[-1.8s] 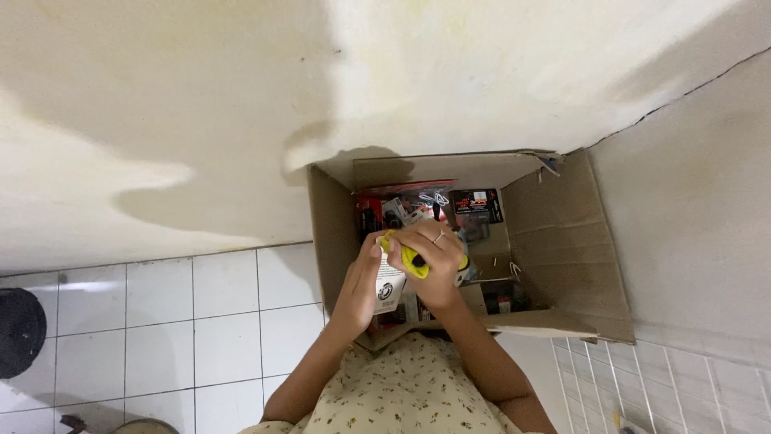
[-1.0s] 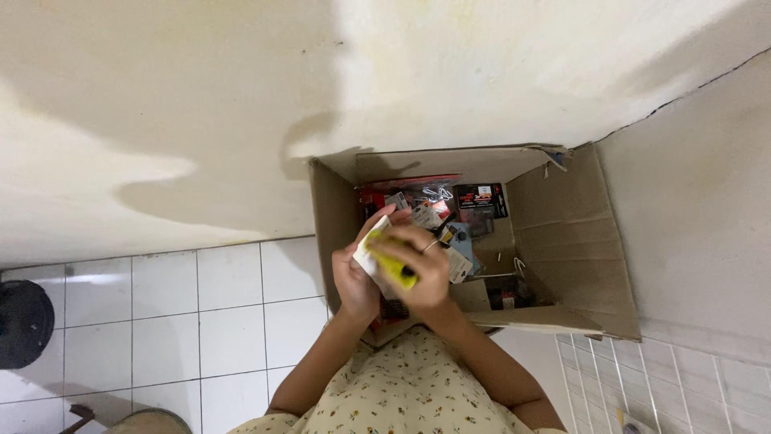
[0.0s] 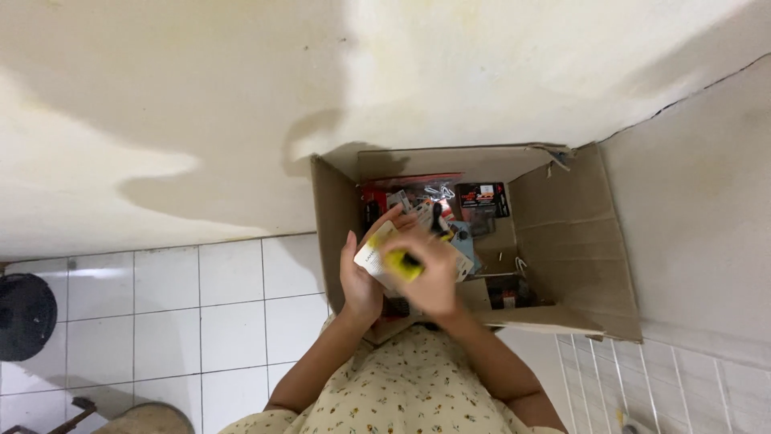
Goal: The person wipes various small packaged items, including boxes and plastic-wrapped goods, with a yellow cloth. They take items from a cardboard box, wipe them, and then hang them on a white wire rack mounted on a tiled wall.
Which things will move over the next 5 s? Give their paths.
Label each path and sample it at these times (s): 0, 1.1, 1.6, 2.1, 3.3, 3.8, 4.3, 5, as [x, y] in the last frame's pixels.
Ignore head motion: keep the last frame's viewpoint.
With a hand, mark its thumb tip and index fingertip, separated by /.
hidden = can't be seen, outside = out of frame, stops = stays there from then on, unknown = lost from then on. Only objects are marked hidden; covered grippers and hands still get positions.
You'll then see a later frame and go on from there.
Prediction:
yellow cloth with black trim: [402, 263] [403, 286] [392, 290] [417, 286] [403, 290] [399, 278] [410, 272] [488, 331]
white carded bearing pack: [378, 256] [360, 244] [370, 241] [364, 243] [353, 255] [355, 250] [440, 251] [485, 369]
left hand: [350, 232]/[398, 210] [314, 223]/[351, 213] [325, 220]/[362, 209] [315, 215]/[354, 203] [310, 237]/[350, 218] [321, 262]/[325, 218] [386, 230]/[413, 220] [396, 286]/[429, 286]
right hand: [385, 249]/[387, 248] [387, 273]/[393, 270] [374, 278]/[381, 272] [398, 271]/[409, 266] [392, 282]/[405, 267] [390, 280]/[388, 257] [425, 263]/[414, 248] [461, 346]/[464, 332]

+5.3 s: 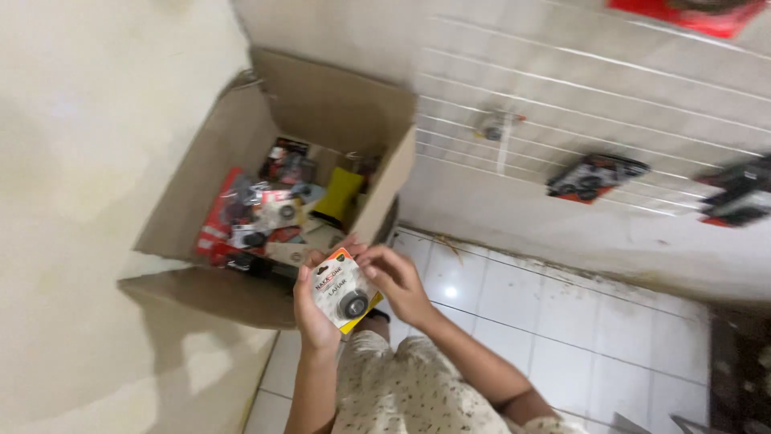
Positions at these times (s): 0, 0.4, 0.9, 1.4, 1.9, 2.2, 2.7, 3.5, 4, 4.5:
white carded bearing pack: [345, 291] [533, 329] [590, 225] [528, 80] [500, 61] [490, 30] [456, 106] stops
left hand: [297, 266]/[331, 247] [491, 289]/[493, 300] [550, 219]/[543, 222] [502, 115]/[499, 118] [477, 115]/[478, 105] [463, 85]/[463, 78] [459, 116]/[447, 91] [429, 175]/[437, 163] [380, 237]/[399, 241] [206, 339]/[226, 322]
right hand: [368, 268]/[361, 264] [521, 316]/[519, 310] [560, 225]/[560, 218] [513, 120]/[512, 114] [500, 104]/[500, 97] [485, 81]/[487, 78] [477, 110]/[500, 73] [474, 190]/[470, 172] [455, 214]/[443, 215] [324, 140]/[305, 141]

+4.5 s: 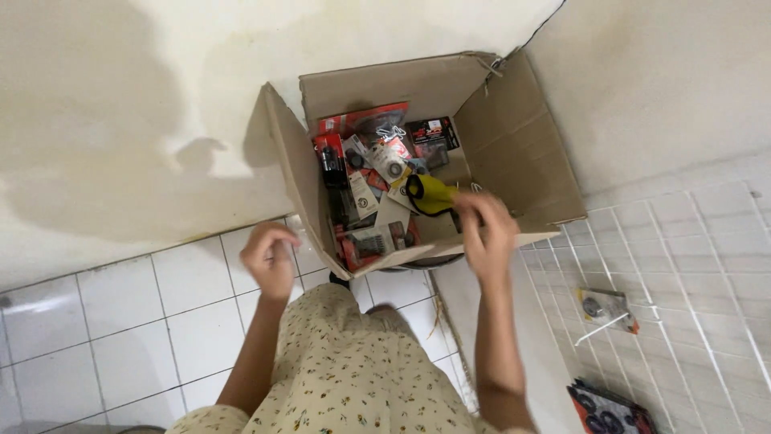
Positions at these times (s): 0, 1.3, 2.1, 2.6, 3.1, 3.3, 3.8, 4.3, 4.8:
yellow cloth with black trim: [432, 195] [378, 186] [382, 192] [388, 174] [392, 185] [394, 183] [391, 172] [372, 170] [380, 203]
left hand: [268, 235]/[290, 239] [367, 203]/[359, 203] [323, 174]/[321, 170] [326, 197]/[325, 178] [342, 210]/[336, 180] [337, 205]/[338, 190] [349, 189]/[352, 186] [367, 197]/[359, 176] [361, 195]/[354, 181]
right hand: [469, 207]/[458, 195] [428, 170]/[417, 167] [449, 171]/[447, 172] [466, 159]/[465, 148] [464, 160]/[465, 157] [475, 159]/[475, 150] [434, 166]/[437, 162] [383, 207]/[376, 193] [409, 190]/[416, 172]

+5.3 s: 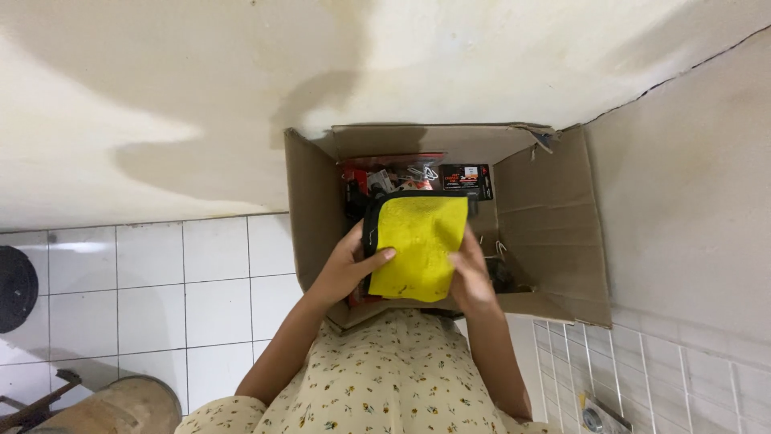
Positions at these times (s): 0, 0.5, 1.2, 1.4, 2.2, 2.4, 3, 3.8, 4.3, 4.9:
yellow cloth with black trim: [416, 245] [423, 268] [568, 288] [459, 282] [477, 221] [481, 218] [394, 265] [390, 240] [380, 251] [411, 231]
white carded bearing pack: [415, 198] [415, 198] [415, 198] [415, 198] [418, 194] [417, 194] [328, 220] [357, 241] [367, 249] [368, 249]
left hand: [392, 253]/[392, 220] [366, 261]/[378, 265] [330, 230]/[335, 222] [339, 228]/[341, 221] [329, 212]/[334, 210] [326, 208]/[330, 205] [301, 206]/[333, 181] [337, 223]/[373, 203] [349, 227]/[380, 239] [343, 224]/[378, 206]
right hand: [454, 244]/[454, 216] [449, 270]/[446, 260] [616, 311]/[619, 292] [478, 285]/[454, 268] [415, 225]/[449, 191] [418, 226]/[448, 221] [374, 283]/[382, 217] [386, 246]/[387, 223] [372, 258]/[377, 239] [398, 237]/[405, 213]

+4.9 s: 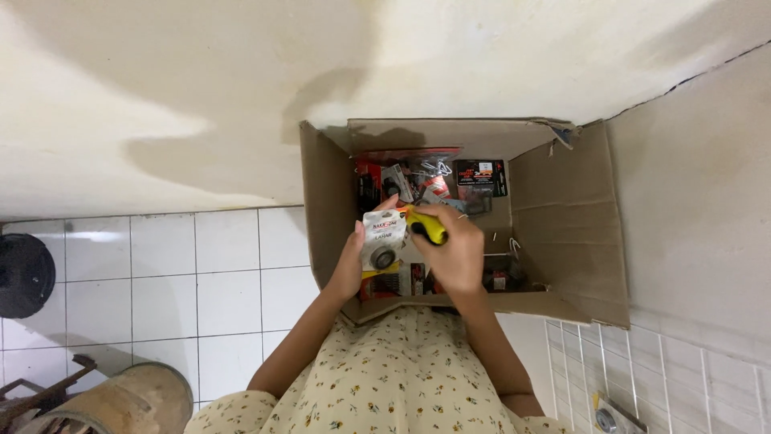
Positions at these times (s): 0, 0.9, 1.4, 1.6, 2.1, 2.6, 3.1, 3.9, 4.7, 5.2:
yellow cloth with black trim: [425, 227] [427, 231] [426, 231] [432, 235] [397, 251] [396, 258] [403, 243] [439, 251] [459, 238] [457, 234]
white carded bearing pack: [383, 244] [376, 242] [374, 242] [377, 242] [361, 231] [358, 224] [371, 228] [359, 233] [380, 238] [379, 237]
left hand: [357, 219]/[392, 201] [351, 236]/[380, 214] [354, 236]/[378, 215] [357, 234]/[383, 212] [340, 230]/[358, 204] [339, 237]/[351, 233] [356, 235]/[370, 212] [328, 223]/[356, 201] [359, 226]/[383, 208] [354, 219]/[379, 200]
right hand: [412, 232]/[420, 208] [413, 238]/[419, 209] [412, 238]/[420, 212] [415, 235]/[424, 215] [392, 256]/[392, 234] [381, 258]/[389, 240] [395, 246]/[387, 226] [426, 253]/[429, 235] [449, 251]/[454, 224] [443, 245]/[441, 214]

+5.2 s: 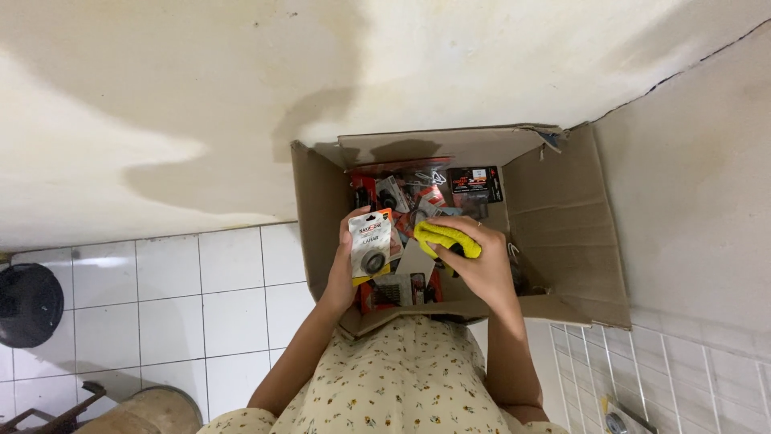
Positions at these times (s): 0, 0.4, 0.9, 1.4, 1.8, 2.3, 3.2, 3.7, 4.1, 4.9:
yellow cloth with black trim: [447, 240] [435, 247] [406, 242] [412, 228] [410, 233] [388, 253] [367, 282] [389, 269] [391, 277] [379, 279]
white carded bearing pack: [370, 246] [372, 248] [384, 254] [384, 248] [379, 244] [344, 235] [354, 238] [343, 238] [340, 240] [347, 236]
left hand: [345, 230]/[370, 210] [346, 227]/[376, 214] [364, 237]/[391, 217] [365, 238]/[375, 203] [356, 235]/[365, 201] [311, 239]/[327, 198] [323, 251]/[347, 207] [310, 240]/[331, 199] [310, 231]/[327, 201] [300, 228]/[339, 187]
right hand: [434, 251]/[430, 220] [423, 254]/[419, 229] [391, 241]/[401, 223] [399, 225]/[404, 209] [397, 228]/[384, 224] [378, 254]/[376, 236] [352, 286]/[366, 270] [375, 273]/[386, 257] [375, 276]/[389, 257] [361, 281]/[361, 260]

